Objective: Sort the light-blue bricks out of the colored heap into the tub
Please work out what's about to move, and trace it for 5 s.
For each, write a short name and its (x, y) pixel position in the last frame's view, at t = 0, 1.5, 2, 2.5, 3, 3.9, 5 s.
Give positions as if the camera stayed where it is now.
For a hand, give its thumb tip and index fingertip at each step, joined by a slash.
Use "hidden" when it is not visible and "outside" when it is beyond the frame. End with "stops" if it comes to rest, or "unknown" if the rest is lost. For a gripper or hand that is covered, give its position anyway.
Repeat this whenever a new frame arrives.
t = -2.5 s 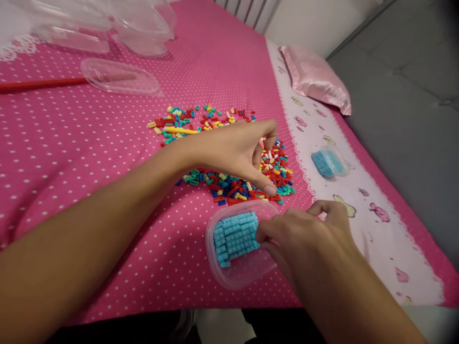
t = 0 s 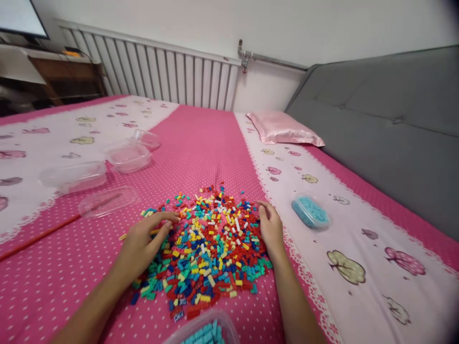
left hand: (172, 224)/(176, 221) (200, 223)/(206, 216) (200, 228)/(207, 214) (201, 217)/(201, 220) (197, 218)/(198, 222) (195, 221)/(199, 220) (199, 229)/(202, 231)
right hand: (254, 204)/(255, 200) (227, 234)/(228, 218) (227, 235)/(228, 218) (228, 236)/(228, 220) (228, 236)/(228, 220) (234, 220)/(229, 214) (232, 222)/(227, 218)

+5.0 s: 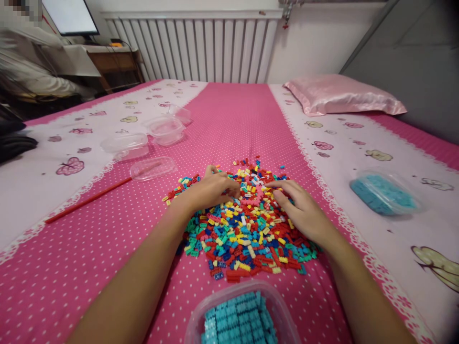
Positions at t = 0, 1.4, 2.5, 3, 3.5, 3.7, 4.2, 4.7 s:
left hand: (232, 198)/(236, 200) (267, 194)/(273, 183) (239, 198)/(239, 197) (246, 178)/(248, 176) (223, 186)/(224, 190) (225, 183)/(227, 182) (237, 177)/(243, 176) (241, 180)/(243, 182)
right hand: (273, 190)/(265, 188) (293, 181)/(268, 173) (291, 186)/(273, 175) (289, 184)/(264, 177) (294, 185)/(273, 176) (294, 184)/(273, 175) (289, 182)/(263, 178) (286, 182)/(260, 179)

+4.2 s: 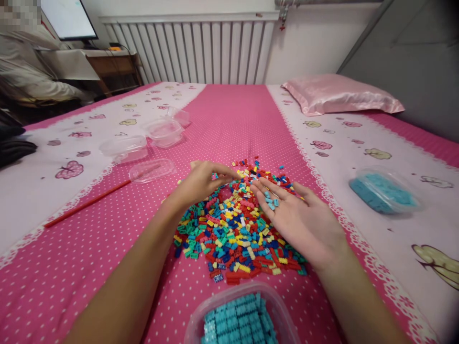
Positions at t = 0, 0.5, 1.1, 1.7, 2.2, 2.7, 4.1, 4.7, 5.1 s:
handful of light-blue bricks: (272, 201) (269, 203) (275, 200) (281, 197) (276, 199) (284, 196) hidden hidden (282, 198)
left hand: (236, 178)/(242, 177) (240, 181)/(242, 183) (246, 174)/(246, 175) (234, 197)/(236, 193) (252, 181)/(252, 179) (242, 187)/(244, 189) (229, 164)/(230, 169) (223, 212)/(225, 213) (226, 206)/(224, 207)
right hand: (288, 183)/(262, 179) (285, 183)/(259, 180) (288, 188)/(266, 179) (295, 186)/(275, 176) (292, 185)/(269, 177) (300, 186)/(280, 175) (303, 183)/(306, 180) (294, 184)/(296, 186) (279, 189)/(278, 184)

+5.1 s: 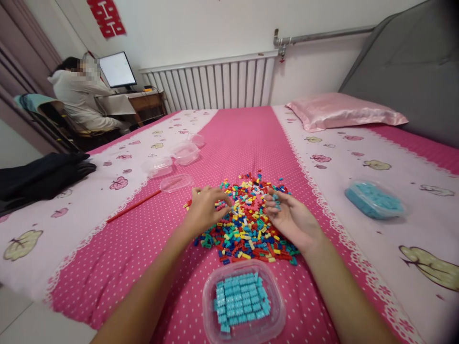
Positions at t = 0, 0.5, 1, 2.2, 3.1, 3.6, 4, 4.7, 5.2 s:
handful of light-blue bricks: (276, 202) (262, 212) hidden hidden hidden hidden hidden (259, 295) (250, 293)
left hand: (233, 207)/(232, 208) (233, 195)/(235, 197) (229, 206)/(226, 206) (223, 265)/(230, 259) (215, 330)/(220, 337) (213, 324)/(224, 334) (221, 325)/(234, 332) outside/(237, 322) (233, 302)/(231, 302)
right hand: (275, 194)/(272, 190) (259, 204)/(258, 192) (273, 190)/(273, 196) (239, 255)/(243, 254) (252, 311)/(243, 321) (253, 313)/(246, 308) unknown

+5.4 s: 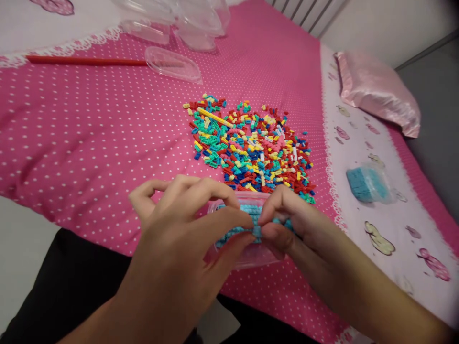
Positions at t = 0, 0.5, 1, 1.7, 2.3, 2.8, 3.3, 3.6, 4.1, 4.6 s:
handful of light-blue bricks: (285, 225) (281, 228) hidden hidden (279, 222) (291, 219) (281, 225) (280, 227) (291, 228) (296, 229)
left hand: (247, 221)/(249, 226) (238, 229)/(244, 222) (238, 259)/(228, 251) (232, 248)/(232, 247) (240, 251)/(244, 242) (245, 253)/(241, 245) (240, 250)/(236, 243) (231, 243)/(227, 244) (228, 238)/(226, 245) (233, 242)/(231, 243)
right hand: (261, 222)/(271, 236) (272, 229)/(268, 236) (264, 232)/(256, 242) (269, 230)/(248, 231) (277, 219)/(272, 228) (286, 217)/(276, 217) (272, 222)/(272, 239) (275, 222)/(271, 240) (272, 229)/(270, 235) (274, 229)/(276, 237)

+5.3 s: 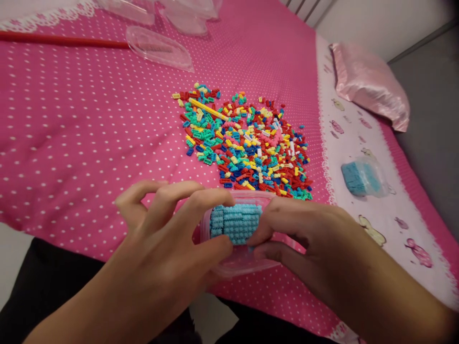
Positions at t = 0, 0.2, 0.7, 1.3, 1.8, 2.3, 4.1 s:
handful of light-blue bricks: hidden hidden hidden hidden (280, 232) (270, 223) hidden
small light-blue brick: (250, 249) (237, 256) (233, 255) hidden hidden hidden (246, 255)
left hand: (223, 246)/(221, 251) (221, 243)/(222, 246) (221, 236)/(229, 236) (214, 239)/(227, 240) (220, 243)/(224, 247) unknown
right hand: (264, 237)/(258, 253) (248, 241)/(235, 258) (243, 245)/(236, 267) (250, 249)/(235, 268) (270, 233)/(242, 228) (255, 228)/(234, 232) unknown

